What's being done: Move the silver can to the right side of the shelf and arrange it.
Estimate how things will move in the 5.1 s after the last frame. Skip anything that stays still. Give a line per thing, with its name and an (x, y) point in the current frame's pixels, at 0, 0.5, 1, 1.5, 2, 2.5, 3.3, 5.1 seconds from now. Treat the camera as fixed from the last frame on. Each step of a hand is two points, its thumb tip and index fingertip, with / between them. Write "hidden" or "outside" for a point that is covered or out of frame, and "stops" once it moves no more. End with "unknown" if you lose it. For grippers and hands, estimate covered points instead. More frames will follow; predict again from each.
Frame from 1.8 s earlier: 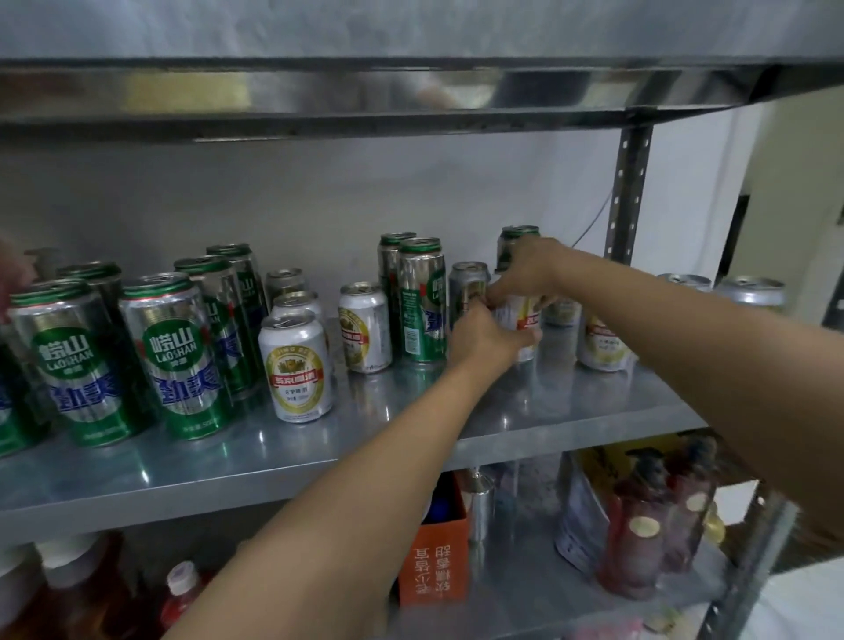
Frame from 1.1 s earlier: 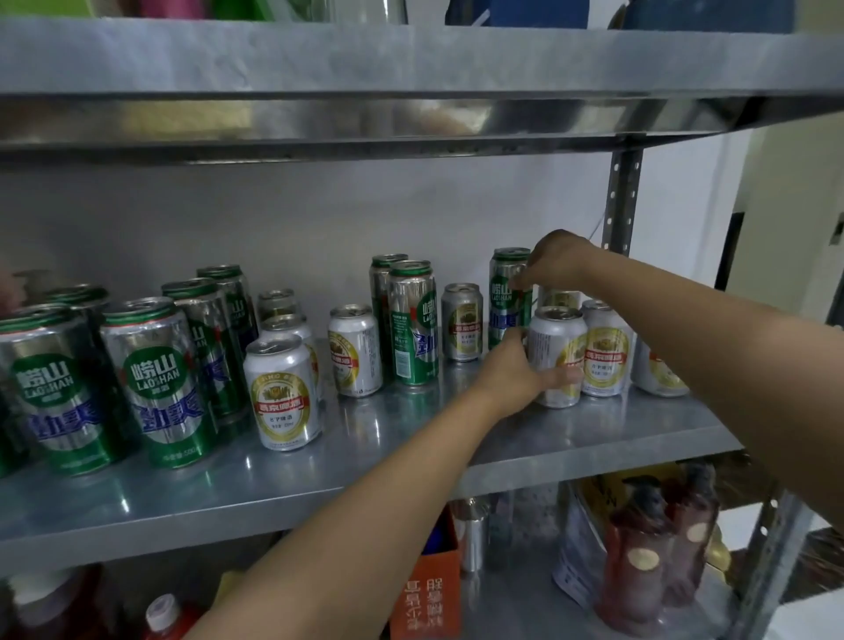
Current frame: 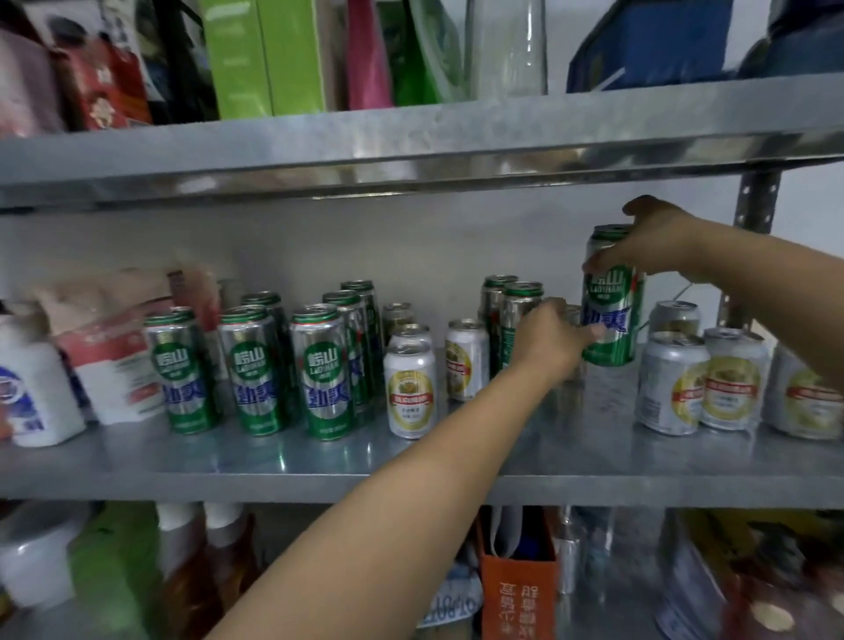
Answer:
tall green Laoshan can: (612, 296) (378, 319) (153, 392) (205, 394) (196, 380) stops
tall green Laoshan can: (323, 372) (323, 372) (323, 372) (319, 370) (270, 366) (256, 356) (258, 359) (260, 367)
tall green Laoshan can: (182, 371) (182, 371) (182, 371) (182, 371) (182, 371) (149, 352) (168, 364) (153, 366)
short silver beer can: hidden hidden (267, 353) (267, 353) (267, 353) (267, 353) (267, 353) (294, 314)
left hand: (605, 326)/(570, 316) (461, 317)/(423, 299) (242, 392)/(200, 365) (258, 404)/(210, 380) (240, 391)/(192, 375) (233, 385)/(184, 367) (182, 403)/(150, 348) (305, 317)/(309, 314)
right hand: (579, 272)/(625, 215) (386, 265)/(423, 227) (139, 298)/(223, 250) (290, 400)/(330, 370) (246, 408)/(286, 385) (233, 396)/(270, 377) (240, 401)/(270, 377) (302, 306)/(304, 291)

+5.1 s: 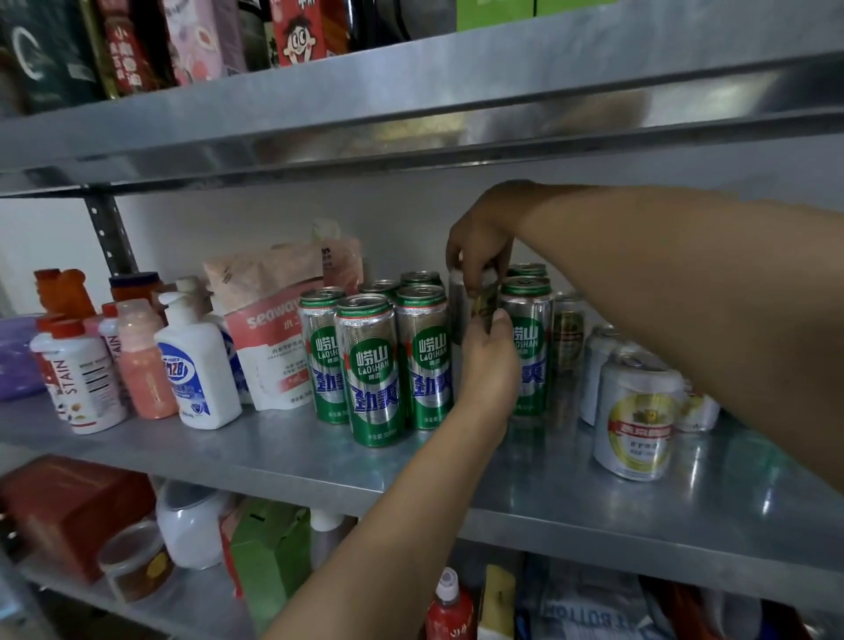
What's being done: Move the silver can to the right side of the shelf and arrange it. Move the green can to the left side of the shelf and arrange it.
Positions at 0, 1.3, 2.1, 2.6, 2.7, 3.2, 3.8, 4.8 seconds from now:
short silver beer can: (475, 303) outside outside outside outside outside stops
short silver beer can: (638, 417) (638, 417) (638, 417) (638, 417) (638, 417) (638, 417) (645, 411) outside
left hand: (499, 309)/(490, 304) outside outside outside outside outside (686, 458)/(614, 413) outside
right hand: (476, 293)/(470, 274) outside outside outside outside outside (612, 413)/(643, 378) outside

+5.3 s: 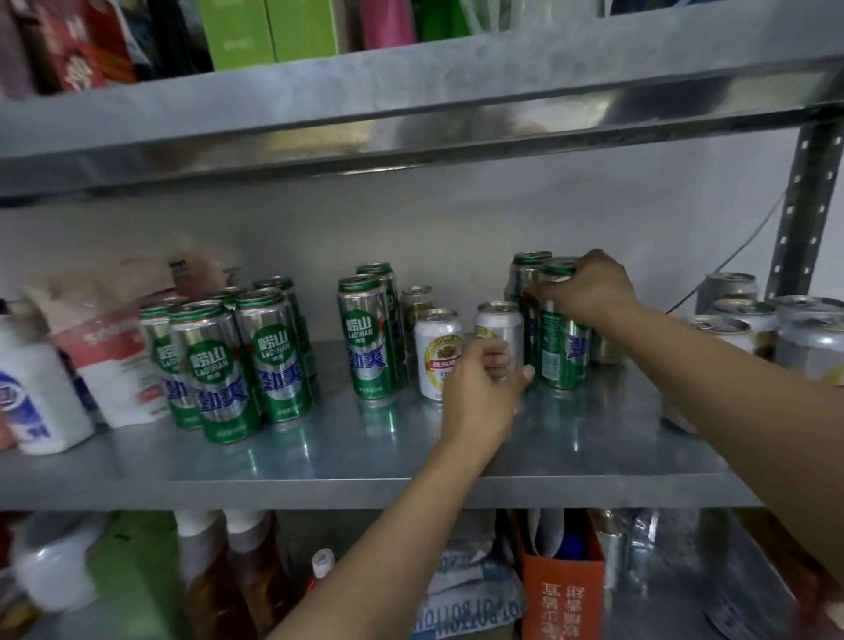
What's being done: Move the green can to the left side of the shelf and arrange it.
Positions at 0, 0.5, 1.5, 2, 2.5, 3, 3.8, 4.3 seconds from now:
tall green Laoshan can: (563, 326) (457, 331) (335, 355) stops
short silver beer can: (500, 330) (500, 330) (500, 330) (500, 330) (495, 339) (548, 314) (628, 344) (607, 328)
left hand: (528, 369)/(504, 349) (501, 351)/(446, 323) (328, 395)/(327, 375) (411, 391)/(392, 366) (485, 375)/(473, 337) (569, 349)/(531, 332) (622, 363)/(578, 335) (464, 387)/(405, 340)
right hand: (530, 288)/(560, 284) (408, 279)/(455, 282) (306, 376)/(349, 355) (411, 352)/(431, 338) (474, 346)/(514, 323) (521, 321)/(559, 297) (594, 337)/(621, 317) (407, 333)/(435, 299)

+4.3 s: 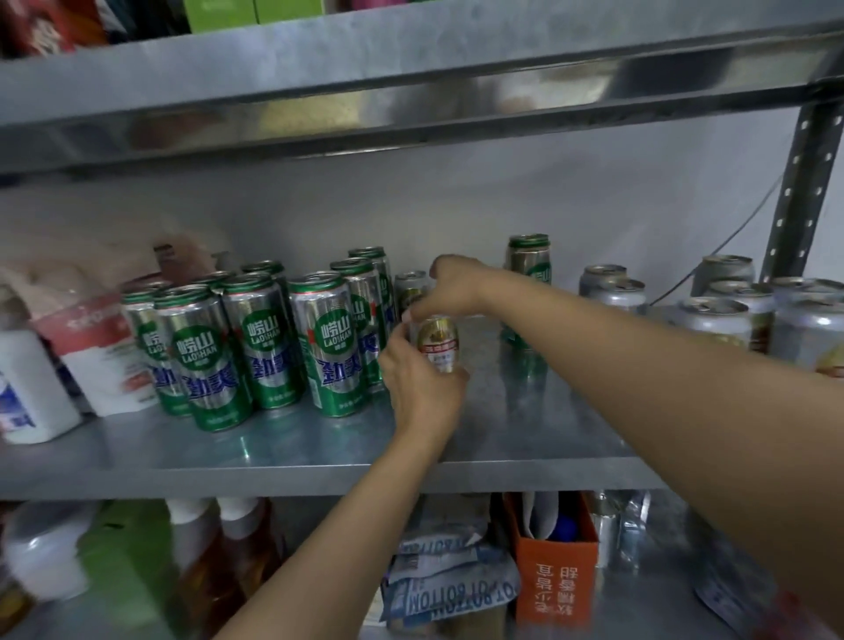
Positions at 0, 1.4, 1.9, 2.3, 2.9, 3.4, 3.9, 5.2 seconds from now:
short silver beer can: (434, 340) (633, 356) stops
tall green Laoshan can: (529, 271) (529, 271) (529, 291) (525, 290) (459, 308) (397, 321) (388, 326) (387, 333)
short silver beer can: hidden hidden hidden hidden (513, 300) (513, 300) (513, 300) (523, 285)
left hand: (462, 371)/(401, 324) (674, 381)/(606, 344) (524, 310)/(492, 305) (510, 316)/(481, 305) (491, 322)/(447, 305) (421, 358)/(395, 325) (420, 371)/(385, 336) (547, 295)/(514, 288)
right hand: (403, 317)/(431, 283) (589, 330)/(618, 307) (503, 251)/(540, 225) (499, 272)/(531, 247) (426, 279)/(462, 256) (374, 343)/(386, 317) (378, 358)/(390, 322) (522, 268)/(526, 260)

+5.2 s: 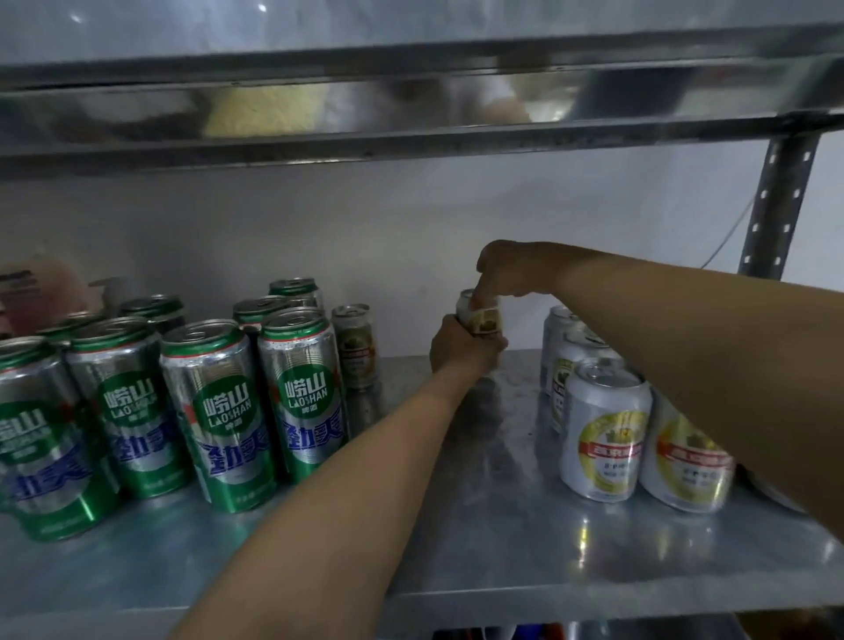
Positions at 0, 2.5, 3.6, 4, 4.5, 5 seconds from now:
short silver beer can: (480, 327) (521, 409) stops
short silver beer can: (353, 347) (410, 288) outside (840, 490) (796, 468) (834, 488)
left hand: (507, 337)/(472, 326) (461, 362)/(434, 336) outside/(831, 465) (807, 551)/(798, 476) (726, 532)/(715, 457) (541, 431)/(485, 360)
right hand: (479, 308)/(484, 296) (390, 285)/(414, 210) (834, 507)/outside (756, 521)/(791, 485) (747, 486)/(809, 453) (602, 400)/(634, 352)

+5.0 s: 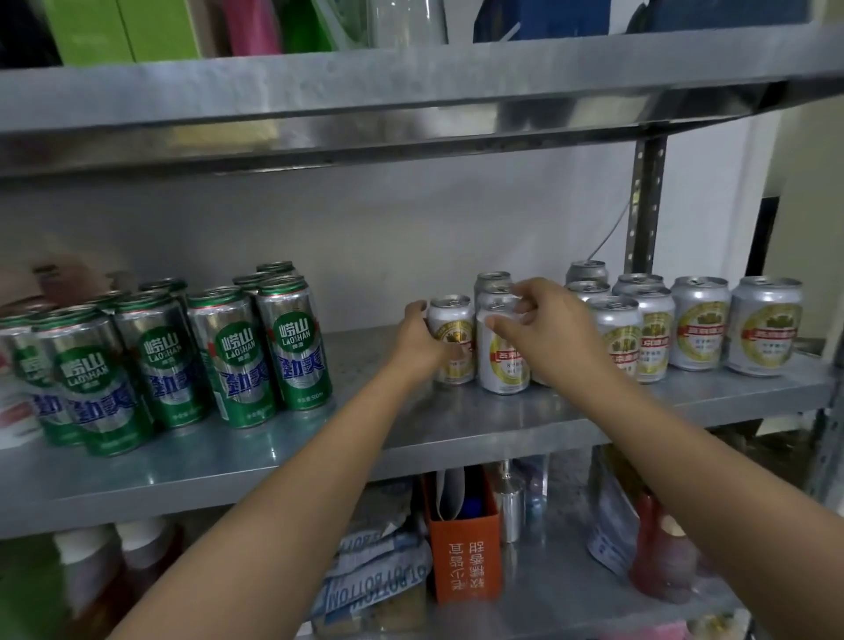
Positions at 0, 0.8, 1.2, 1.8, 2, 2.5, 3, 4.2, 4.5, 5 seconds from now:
short silver beer can: (502, 346) (502, 346) (502, 346) (502, 346) (502, 346) (502, 346) (503, 340) (412, 344) (415, 345) (418, 347)
short silver beer can: (451, 339) (415, 366) (413, 363) (404, 327) (405, 327) (403, 318) stops
left hand: (466, 354)/(427, 311) (437, 378)/(414, 344) (438, 376)/(415, 344) (412, 346)/(401, 322) (414, 346)/(402, 323) (500, 357)/(461, 322) (503, 353)/(485, 346) (425, 370)/(400, 350) (427, 368)/(393, 344) (556, 352)/(537, 324)
right hand: (490, 314)/(513, 286) (402, 350)/(411, 294) (409, 349)/(421, 284) (396, 326)/(415, 317) (400, 327)/(419, 315) (504, 318)/(510, 298) (506, 350)/(514, 324) (423, 365)/(422, 344) (427, 363)/(426, 344) (584, 336)/(586, 316)

